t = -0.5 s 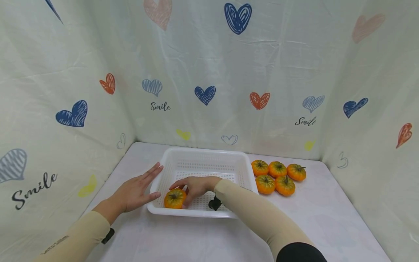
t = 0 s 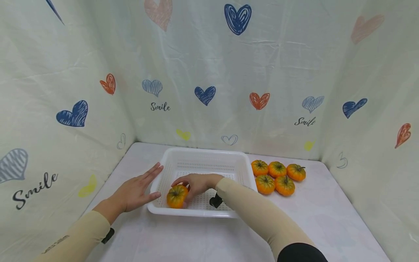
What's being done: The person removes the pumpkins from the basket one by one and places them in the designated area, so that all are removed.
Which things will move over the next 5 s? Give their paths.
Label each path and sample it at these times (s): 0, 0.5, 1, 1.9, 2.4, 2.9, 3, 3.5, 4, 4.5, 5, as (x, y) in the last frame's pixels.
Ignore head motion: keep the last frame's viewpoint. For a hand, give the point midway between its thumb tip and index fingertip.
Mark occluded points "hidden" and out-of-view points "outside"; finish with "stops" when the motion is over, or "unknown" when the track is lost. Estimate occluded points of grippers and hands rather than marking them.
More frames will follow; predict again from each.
small orange pumpkin: (177, 196) (189, 179) (209, 167) (244, 164) (268, 164) (288, 170) (291, 171) (301, 175) (309, 181) (309, 186) (307, 189)
right hand: (174, 198) (185, 181) (206, 169) (242, 164) (268, 164) (289, 169) (291, 170) (305, 175) (310, 182) (310, 187) (309, 189)

